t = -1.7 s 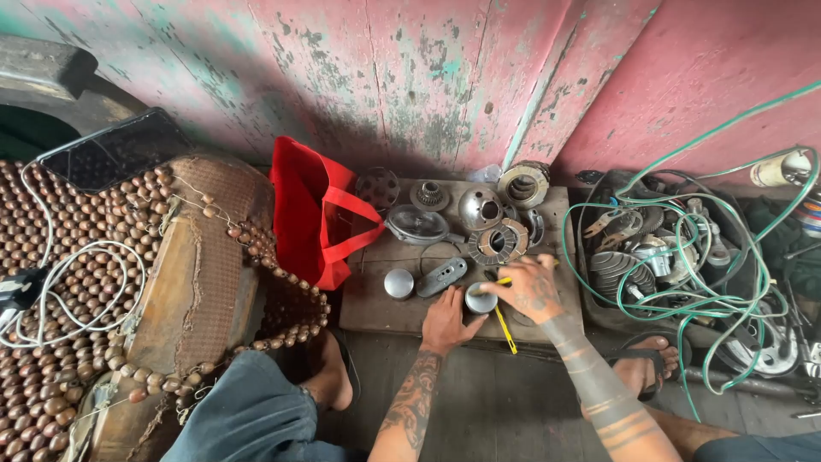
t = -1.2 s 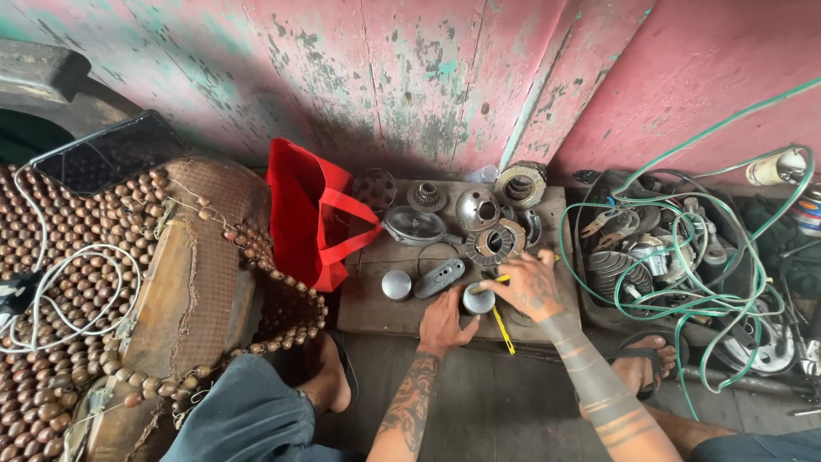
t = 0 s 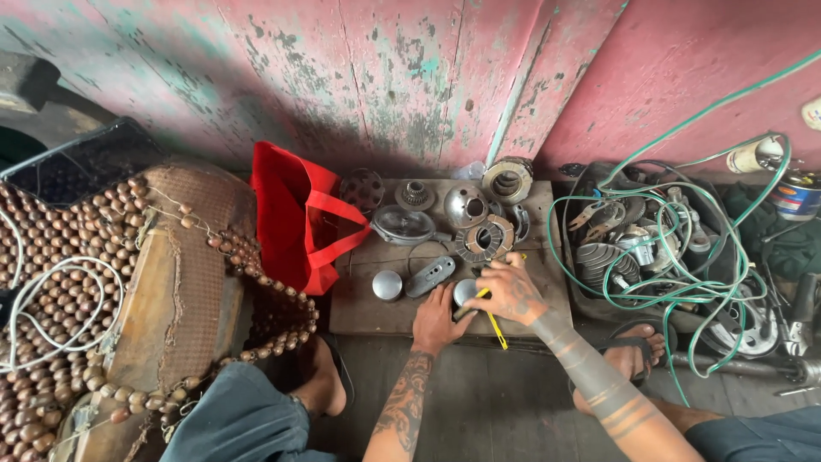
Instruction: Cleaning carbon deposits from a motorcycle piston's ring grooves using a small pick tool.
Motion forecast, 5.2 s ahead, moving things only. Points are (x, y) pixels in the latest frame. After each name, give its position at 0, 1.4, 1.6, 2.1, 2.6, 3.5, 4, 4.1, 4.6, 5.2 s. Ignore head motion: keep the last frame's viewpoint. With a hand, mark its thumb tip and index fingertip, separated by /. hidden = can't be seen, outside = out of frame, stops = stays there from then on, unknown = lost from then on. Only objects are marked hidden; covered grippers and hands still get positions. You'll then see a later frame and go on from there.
yellow-handled wire brush: (493, 285) (499, 272) (495, 267) (497, 260) (500, 273) (514, 282) (516, 286) (522, 272) (510, 273) (498, 278)
right hand: (462, 303)/(484, 294) (462, 290)/(483, 283) (461, 286)/(482, 278) (463, 276)/(483, 267) (465, 291)/(488, 284) (482, 299)/(500, 290) (485, 302)/(506, 295) (489, 283)/(511, 280) (475, 286)/(494, 283) (466, 297)/(483, 292)

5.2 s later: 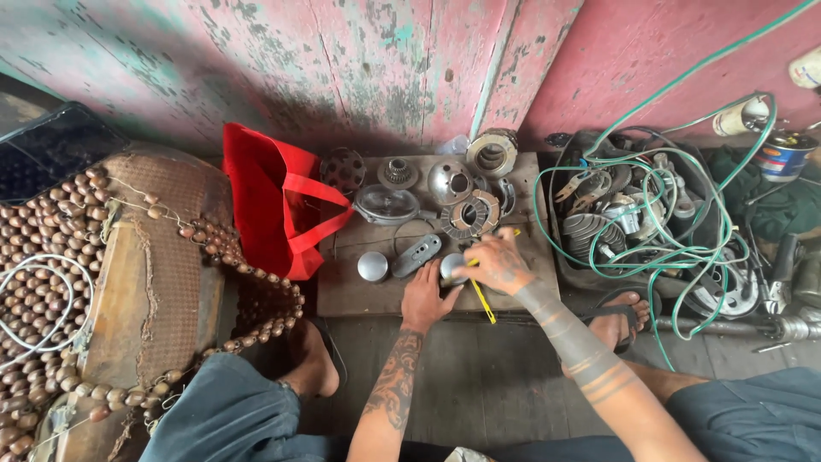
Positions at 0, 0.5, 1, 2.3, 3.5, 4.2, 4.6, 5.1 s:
yellow-handled wire brush: (485, 253) (489, 244) (487, 238) (487, 235) (490, 255) (496, 249) (498, 254) (501, 247)
right hand: (453, 273)/(470, 267) (449, 259)/(471, 259) (450, 251)/(474, 254) (454, 252)/(478, 247) (460, 274)/(480, 269) (464, 269)/(485, 265) (470, 275)/(484, 266) (468, 269)/(488, 264)

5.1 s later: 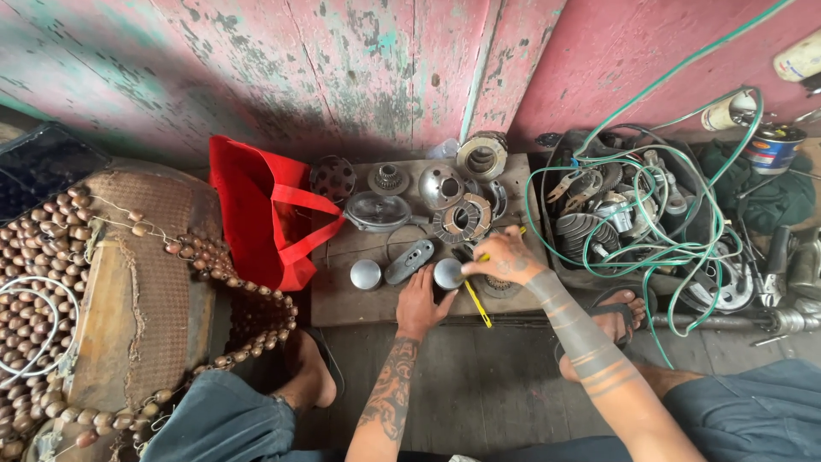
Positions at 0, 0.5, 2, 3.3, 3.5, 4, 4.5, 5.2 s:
silver motorcycle piston: (448, 275) (448, 274) (448, 275) (451, 277) (451, 278) (452, 278) (451, 278) (472, 268)
yellow-handled wire brush: (494, 252) (495, 243) (486, 247) (502, 244) (494, 244) (481, 247) (507, 257) (604, 224)
left hand: (456, 292)/(434, 265) (456, 292)/(433, 266) (455, 292)/(433, 267) (459, 296)/(435, 268) (459, 295)/(436, 268) (458, 297)/(435, 268) (458, 295)/(435, 268) (496, 285)/(463, 247)
right hand: (461, 274)/(482, 269) (460, 259)/(480, 256) (456, 267)/(470, 263) (467, 262)/(482, 255) (458, 261)/(475, 255) (445, 266)/(463, 257) (471, 275)/(491, 275) (561, 215)/(575, 233)

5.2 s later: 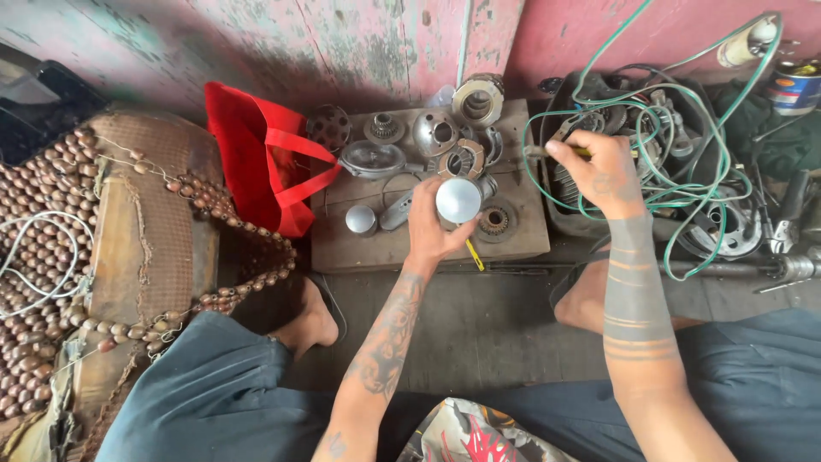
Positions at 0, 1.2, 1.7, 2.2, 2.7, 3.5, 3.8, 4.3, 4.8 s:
silver motorcycle piston: (457, 201) (530, 245) (509, 214) (496, 237) (512, 266) (459, 205) (393, 206) (437, 171) (451, 158)
yellow-handled wire brush: (590, 153) (647, 218) (652, 183) (636, 205) (650, 224) (606, 126) (536, 136) (524, 123) (522, 92)
left hand: (481, 218)/(448, 181) (554, 261)/(518, 209) (520, 233)/(504, 180) (508, 266)/(491, 198) (522, 304)/(515, 220) (487, 274)/(428, 151) (405, 261)/(371, 168) (418, 196)/(436, 149) (426, 137)/(447, 129)
right hand: (547, 146)/(562, 165) (545, 276)/(626, 221) (548, 225)/(631, 187) (613, 237)/(609, 220) (610, 249)/(620, 233) (579, 181)/(567, 148) (502, 186)/(512, 159) (484, 152)/(508, 143) (473, 117)/(505, 110)

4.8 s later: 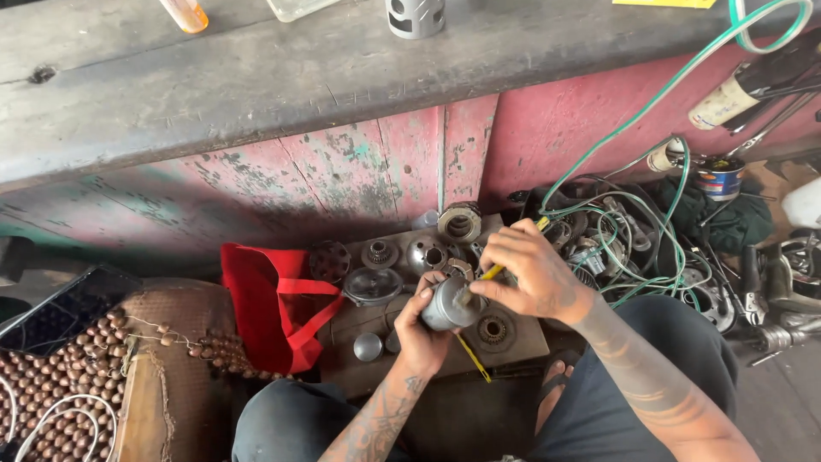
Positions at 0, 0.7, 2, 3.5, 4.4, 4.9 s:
silver motorcycle piston: (450, 305) (446, 286) (442, 271) stops
yellow-handled wire brush: (503, 263) (490, 255) (479, 226) (479, 225) (472, 239) (476, 228)
left hand: (426, 292)/(442, 278) (426, 267)/(443, 262) (425, 251)/(441, 250) stops
right hand: (467, 288)/(491, 275) (454, 283)/(477, 270) (445, 257)/(465, 243) (450, 252)/(469, 243) (442, 268)/(466, 254) (446, 251)/(468, 238)

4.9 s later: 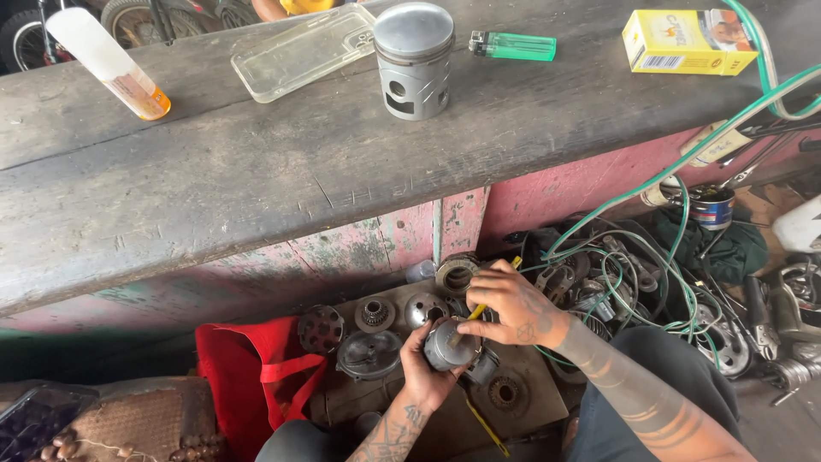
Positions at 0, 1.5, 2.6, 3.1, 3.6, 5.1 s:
right hand: (455, 331)/(478, 312) (455, 340)/(478, 319) (459, 329)/(480, 309) (454, 355)/(477, 330) (459, 333)/(480, 314) (461, 322)/(483, 304)

